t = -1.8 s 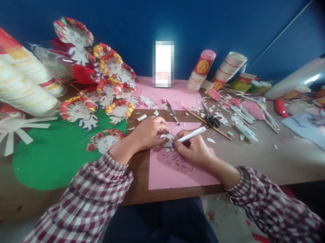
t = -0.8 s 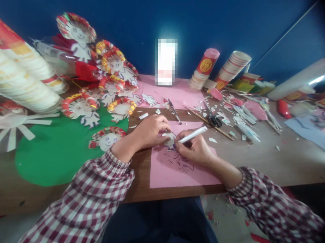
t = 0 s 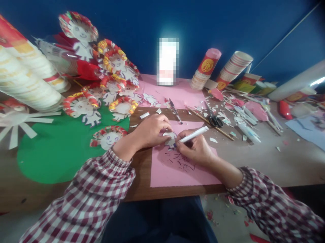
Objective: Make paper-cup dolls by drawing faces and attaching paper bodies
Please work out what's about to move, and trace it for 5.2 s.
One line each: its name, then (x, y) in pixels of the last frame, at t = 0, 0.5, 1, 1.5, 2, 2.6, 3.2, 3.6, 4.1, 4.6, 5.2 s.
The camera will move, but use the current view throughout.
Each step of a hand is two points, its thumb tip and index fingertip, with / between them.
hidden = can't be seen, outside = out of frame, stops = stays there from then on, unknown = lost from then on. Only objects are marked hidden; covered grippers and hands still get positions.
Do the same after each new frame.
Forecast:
white marker pen: (192, 135) (192, 136) (192, 136) (200, 128) (203, 126) (198, 127) (203, 123) (207, 121) (209, 120) (207, 120) (206, 121)
left hand: (171, 137)/(172, 133) (170, 137)/(172, 133) (170, 136)/(172, 132) (170, 136)/(172, 133) (169, 133)/(172, 133) (169, 135)/(173, 133) (170, 133)/(175, 131) (165, 118)/(170, 116) (163, 116)/(165, 114) (165, 123)/(164, 124) (165, 126)/(164, 127)
right hand: (176, 144)/(177, 144) (177, 146)/(176, 146) (177, 147)/(177, 146) (185, 132)/(187, 135) (188, 129)/(188, 130) (185, 132)/(187, 137) (190, 125)/(191, 130) (194, 122)/(196, 128) (195, 121)/(198, 128) (195, 121)/(197, 128) (194, 121)/(195, 128)

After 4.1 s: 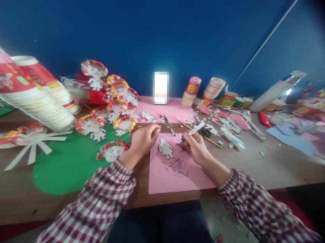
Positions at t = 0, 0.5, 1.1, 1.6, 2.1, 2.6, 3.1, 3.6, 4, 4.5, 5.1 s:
white marker pen: (194, 131) (193, 131) (192, 132) (189, 137) (193, 134) (182, 135) (181, 136) (179, 136) stops
left hand: (158, 130)/(160, 128) (160, 136)/(160, 136) (161, 139)/(160, 139) (160, 138)/(163, 138) (161, 141)/(164, 143) stops
right hand: (183, 132)/(187, 138) (183, 133)/(186, 138) (182, 132)/(184, 138) (176, 141)/(176, 142) (182, 136)/(183, 139) (170, 140)/(171, 141) (169, 141)/(171, 144) stops

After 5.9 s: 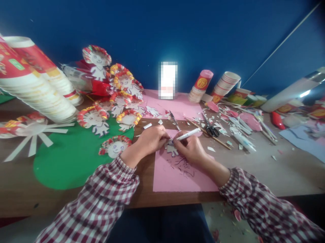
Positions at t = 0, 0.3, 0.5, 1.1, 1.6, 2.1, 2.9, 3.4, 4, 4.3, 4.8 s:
right hand: (175, 141)/(176, 145) (175, 141)/(175, 145) (175, 141)/(175, 145) (175, 141)/(175, 145) (174, 143)/(174, 146) (175, 143)/(175, 145) (174, 145)/(173, 147) (174, 146)/(173, 148) (174, 149)/(173, 149) (174, 149)/(173, 149) (176, 143)/(177, 145)

